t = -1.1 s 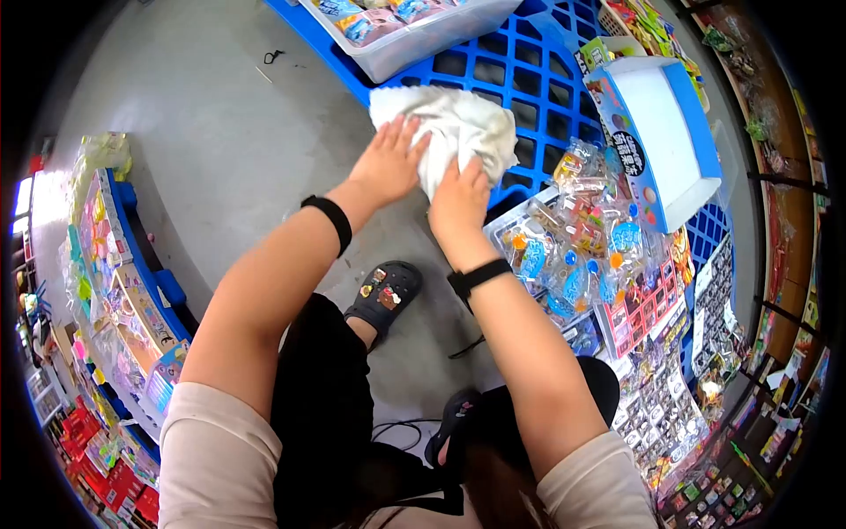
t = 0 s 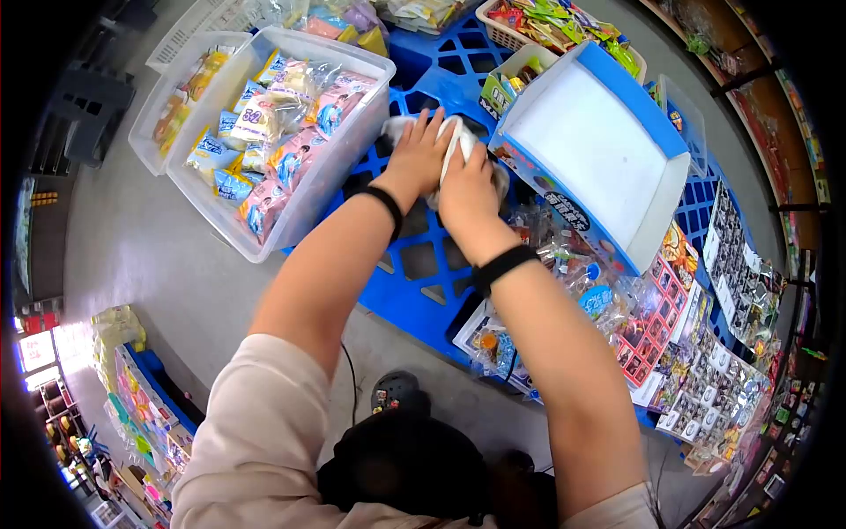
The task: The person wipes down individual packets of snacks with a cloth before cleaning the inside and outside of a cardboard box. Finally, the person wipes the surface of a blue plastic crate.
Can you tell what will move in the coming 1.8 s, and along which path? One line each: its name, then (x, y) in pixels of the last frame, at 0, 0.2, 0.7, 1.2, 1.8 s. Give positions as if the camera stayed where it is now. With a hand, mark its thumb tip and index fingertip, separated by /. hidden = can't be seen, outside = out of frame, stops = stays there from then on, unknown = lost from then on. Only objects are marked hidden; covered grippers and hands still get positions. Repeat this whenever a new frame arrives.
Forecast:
white cleaning cloth: (449, 148) (450, 165) (426, 193) (441, 204) (458, 161)
left hand: (434, 165)/(451, 123) (426, 174)/(438, 142) (410, 217)/(414, 187) (417, 232)/(437, 201) (441, 153)/(451, 114)
right hand: (453, 178)/(464, 143) (451, 197)/(457, 173) (428, 225)/(433, 201) (446, 244)/(460, 227) (456, 208)/(472, 181)

